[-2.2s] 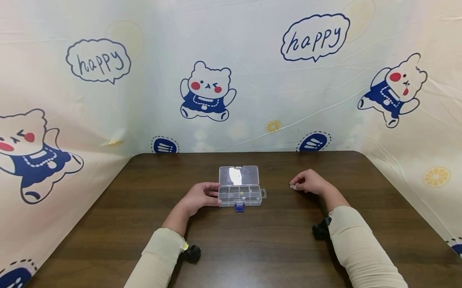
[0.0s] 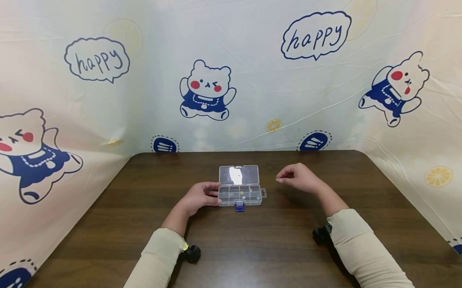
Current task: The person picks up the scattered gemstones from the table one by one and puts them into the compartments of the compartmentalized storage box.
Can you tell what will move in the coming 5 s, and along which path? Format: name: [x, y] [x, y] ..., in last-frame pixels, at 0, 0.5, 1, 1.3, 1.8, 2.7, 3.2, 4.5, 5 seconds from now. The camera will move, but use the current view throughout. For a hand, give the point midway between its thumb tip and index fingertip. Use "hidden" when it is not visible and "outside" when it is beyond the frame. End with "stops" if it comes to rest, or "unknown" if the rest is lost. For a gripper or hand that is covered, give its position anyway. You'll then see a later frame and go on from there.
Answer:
pale translucent gemstone: [278, 179] [272, 179] [266, 181] [262, 182] [255, 185] [244, 186] [237, 189] hidden hidden
right hand: [272, 181] [266, 182] [260, 183] [256, 183] [249, 186] [238, 186] [231, 191] [230, 194] [234, 193]

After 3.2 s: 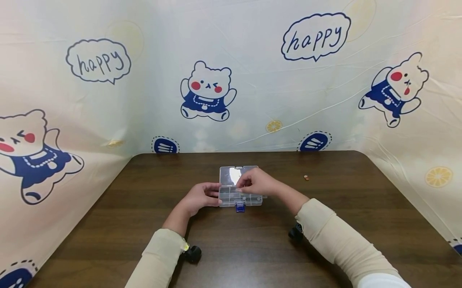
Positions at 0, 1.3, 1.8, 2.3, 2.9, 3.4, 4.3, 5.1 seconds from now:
right hand: [231, 191] [230, 195] [235, 193] [241, 190] [249, 186] [256, 186] [271, 183] [284, 182]

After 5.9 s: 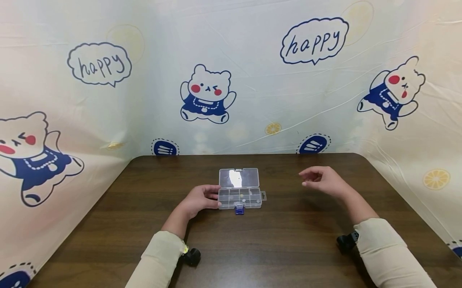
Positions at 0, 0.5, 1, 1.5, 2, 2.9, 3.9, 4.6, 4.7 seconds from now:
amber gemstone: [306, 181] [306, 181] [306, 181] [306, 181] [306, 183] [306, 181] [303, 179] [297, 177] [296, 177]

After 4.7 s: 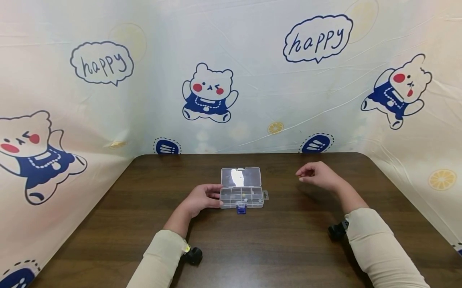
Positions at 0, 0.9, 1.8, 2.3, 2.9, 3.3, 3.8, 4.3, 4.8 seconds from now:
amber gemstone: [298, 177] [289, 178] [277, 180] [268, 183] [260, 185] [253, 186] [242, 186] [234, 188] [229, 190]
right hand: [293, 178] [283, 180] [270, 182] [261, 185] [253, 187] [246, 187] [235, 189] [226, 190] [222, 191]

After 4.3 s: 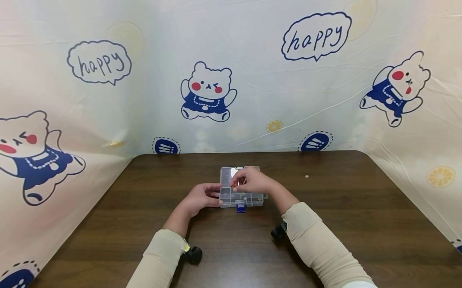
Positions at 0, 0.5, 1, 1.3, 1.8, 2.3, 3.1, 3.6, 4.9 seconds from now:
right hand: [226, 189] [221, 190] [220, 188] [220, 189] [220, 189] [223, 187] [230, 185] [237, 184] [262, 176]

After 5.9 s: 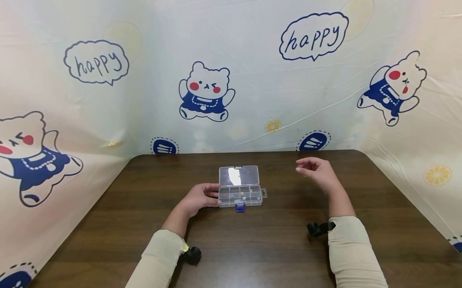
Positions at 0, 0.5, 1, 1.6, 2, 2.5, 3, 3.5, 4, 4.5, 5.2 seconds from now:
right hand: [290, 166] [296, 167] [299, 168] [301, 173] [300, 176] [299, 178] [299, 179] [298, 179] [298, 180] [298, 180] [294, 176]

